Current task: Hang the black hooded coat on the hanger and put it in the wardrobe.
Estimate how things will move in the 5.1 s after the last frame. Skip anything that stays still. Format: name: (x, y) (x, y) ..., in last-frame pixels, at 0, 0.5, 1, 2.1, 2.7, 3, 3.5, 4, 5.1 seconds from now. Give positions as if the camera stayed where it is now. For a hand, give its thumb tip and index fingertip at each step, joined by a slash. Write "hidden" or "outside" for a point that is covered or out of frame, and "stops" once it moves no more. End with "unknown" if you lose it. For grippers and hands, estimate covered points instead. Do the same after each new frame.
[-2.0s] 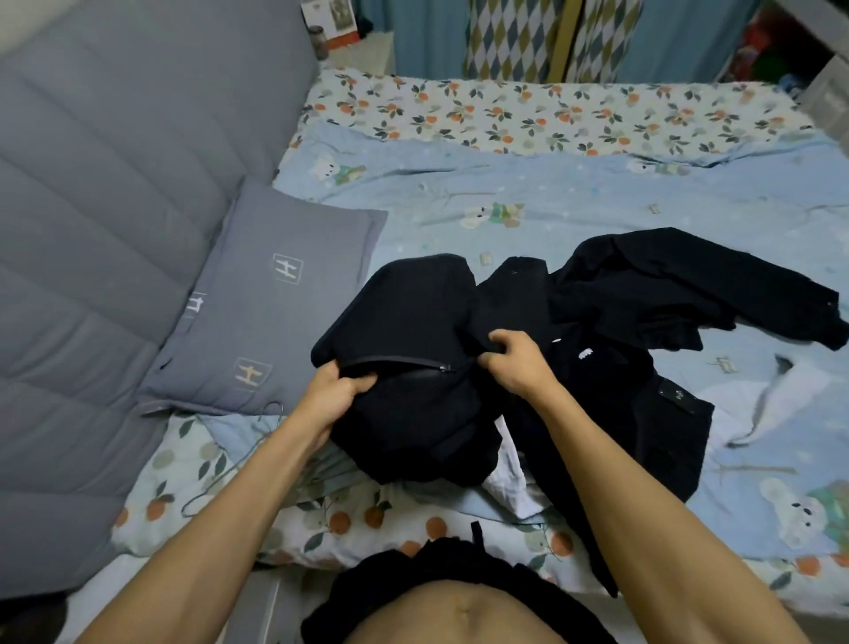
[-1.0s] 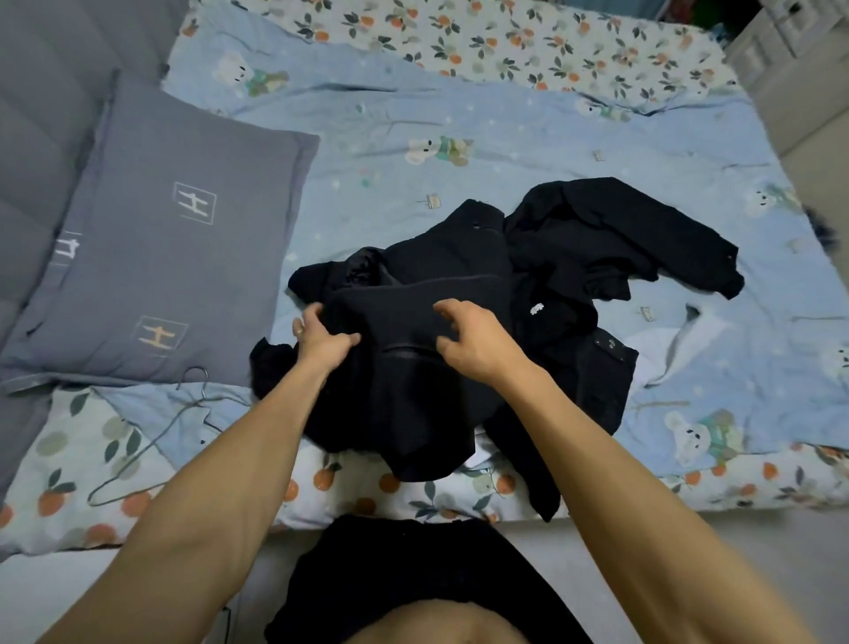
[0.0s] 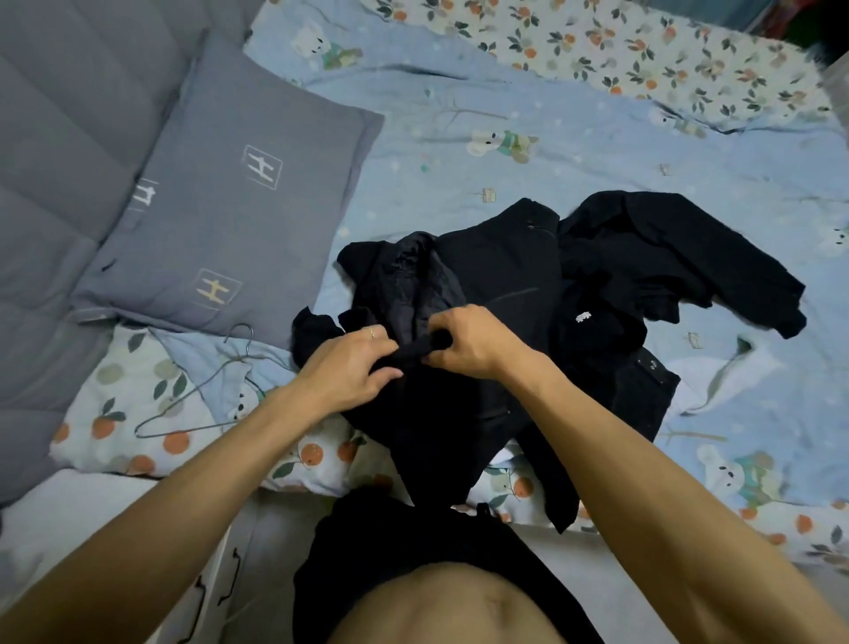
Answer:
black hooded coat: (444, 352) (459, 354) (456, 374) (441, 370) (497, 280) (598, 194) (475, 316) (468, 318) (476, 228)
left hand: (398, 370)/(390, 359) (413, 341)/(416, 336) (373, 360)/(343, 413) (326, 320)/(377, 278) (447, 88)/(457, 86) outside (408, 241)/(432, 214) (383, 221)/(397, 185) outside
right hand: (426, 356)/(434, 347) (497, 372)/(507, 352) (433, 341)/(415, 317) (448, 327)/(424, 306) (622, 107)/(618, 97) outside (508, 302)/(498, 277) (492, 230)/(529, 196) outside

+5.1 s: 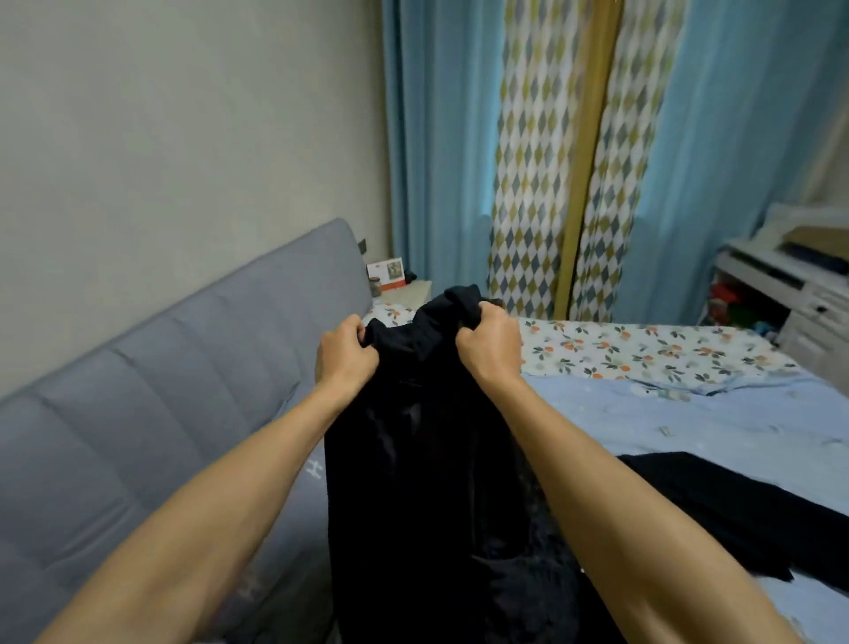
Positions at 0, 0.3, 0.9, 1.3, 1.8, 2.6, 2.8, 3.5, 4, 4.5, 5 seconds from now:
black hooded coat: (431, 491) (444, 383) (436, 469) (443, 544) (470, 527) (695, 560) (685, 614) outside outside outside outside
left hand: (358, 350)/(359, 346) (353, 219)/(357, 219) (381, 320)/(382, 321) (428, 424)/(427, 435) (429, 364)/(428, 388) (566, 190)/(527, 259) (582, 261)/(516, 322) (508, 588)/(497, 598) outside/(503, 636) outside outside
right hand: (475, 335)/(472, 335) (522, 215)/(520, 214) (501, 331)/(510, 336) (513, 448)/(531, 451) (548, 403)/(547, 409) (733, 216)/(696, 210) (724, 286)/(705, 289) (626, 597)/(604, 592) outside outside/(544, 637) (600, 629)/outside

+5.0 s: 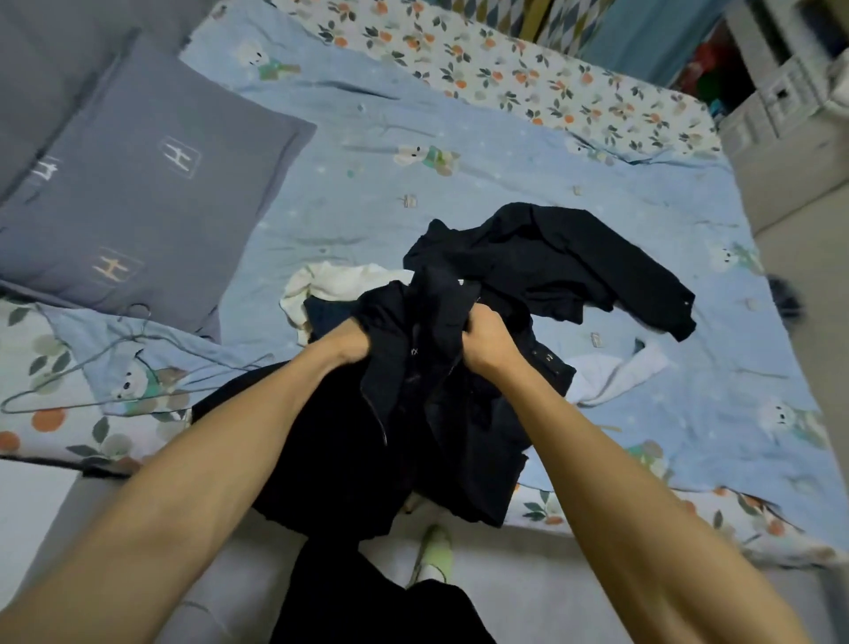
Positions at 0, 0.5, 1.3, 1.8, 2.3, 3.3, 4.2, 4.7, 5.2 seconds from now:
black hooded coat: (391, 418) (383, 403) (438, 569) outside outside outside (389, 380) (361, 354) (381, 327)
left hand: (390, 338)/(393, 337) (348, 299)/(338, 303) (309, 500)/(247, 508) unknown
right hand: (450, 324)/(464, 335) (459, 307)/(467, 309) (567, 439)/(575, 444) unknown

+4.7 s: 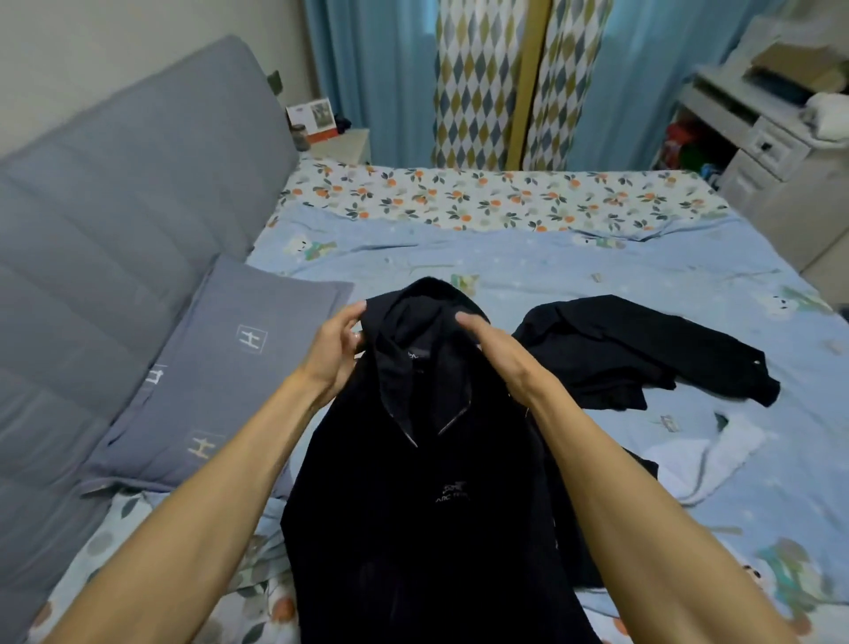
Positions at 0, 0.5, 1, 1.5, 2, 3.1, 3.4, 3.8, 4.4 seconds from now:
black hooded coat: (424, 498) (438, 459) (429, 473) (429, 473) (429, 473) (429, 470) (440, 475) (445, 468) (447, 469)
metal wire hanger: hidden hidden (213, 531) (213, 531) (212, 532) (311, 437) (315, 434) (378, 409) (400, 410)
left hand: (381, 319)/(396, 313) (404, 309)/(392, 306) (316, 489)/(319, 485) (271, 546)/(279, 495) (276, 553)/(289, 513) (376, 453)/(380, 420) (378, 456)/(385, 424) (439, 433)/(446, 402) (419, 442)/(399, 391)
right hand: (450, 325)/(448, 347) (486, 322)/(489, 325) (412, 453)/(409, 451) (351, 501)/(349, 502) (332, 522)/(331, 523) (419, 419)/(433, 432) (416, 419)/(427, 425) (471, 406)/(468, 404) (470, 425)/(467, 425)

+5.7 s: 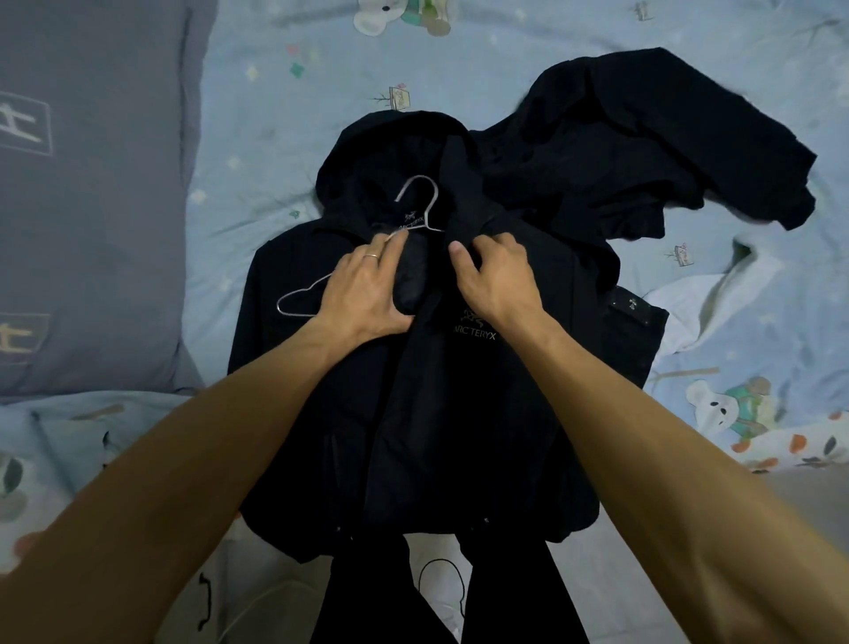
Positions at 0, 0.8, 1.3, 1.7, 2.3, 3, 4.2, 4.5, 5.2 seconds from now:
black hooded coat: (418, 359) (422, 355) (429, 347) (430, 348) (421, 353) (424, 353) (429, 358) (437, 362) (459, 492)
metal wire hanger: (418, 263) (413, 257) (429, 249) (424, 255) (391, 266) (429, 252) (426, 267) (428, 242) (477, 190)
left hand: (433, 317)/(397, 232) (400, 312)/(395, 241) (439, 308)/(424, 235) (419, 292)/(384, 230) (310, 318)/(293, 282) (286, 320)/(288, 290) (372, 283)/(364, 277) (353, 253)/(346, 248) (212, 169)/(261, 153)
right hand: (456, 246)/(469, 266) (486, 261)/(501, 251) (501, 213)/(501, 227) (447, 234)/(439, 212) (410, 302)/(393, 271) (381, 321)/(361, 262) (471, 265)/(500, 239) (480, 242)/(498, 231) (644, 165)/(718, 224)

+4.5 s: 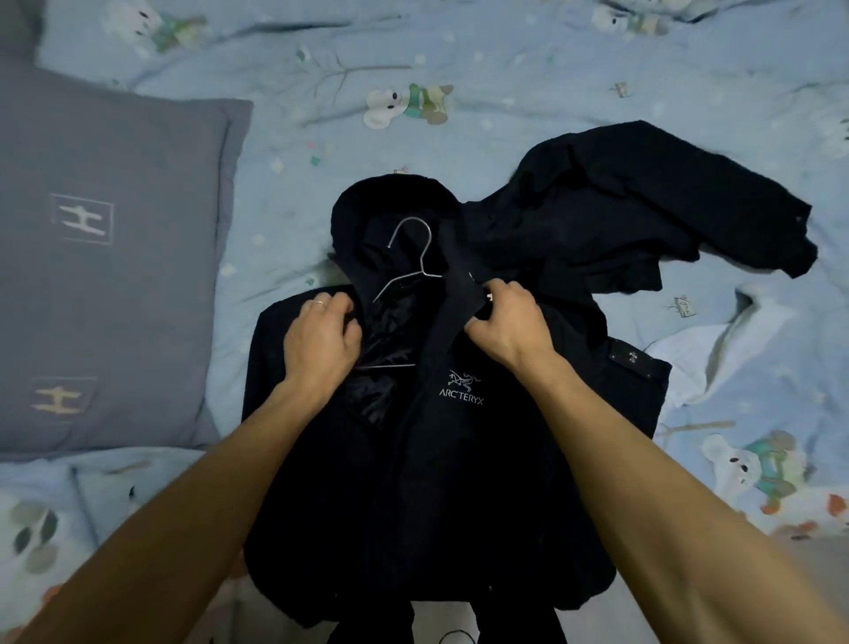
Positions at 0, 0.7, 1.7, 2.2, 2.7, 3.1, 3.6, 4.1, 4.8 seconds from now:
black hooded coat: (431, 418) (417, 570) outside outside outside outside outside outside (582, 626)
metal wire hanger: (418, 308) (393, 301) hidden hidden hidden hidden hidden hidden hidden
left hand: (351, 320)/(345, 315) (205, 292)/(243, 276) unknown
right hand: (463, 307)/(483, 296) (510, 284)/(562, 330) unknown

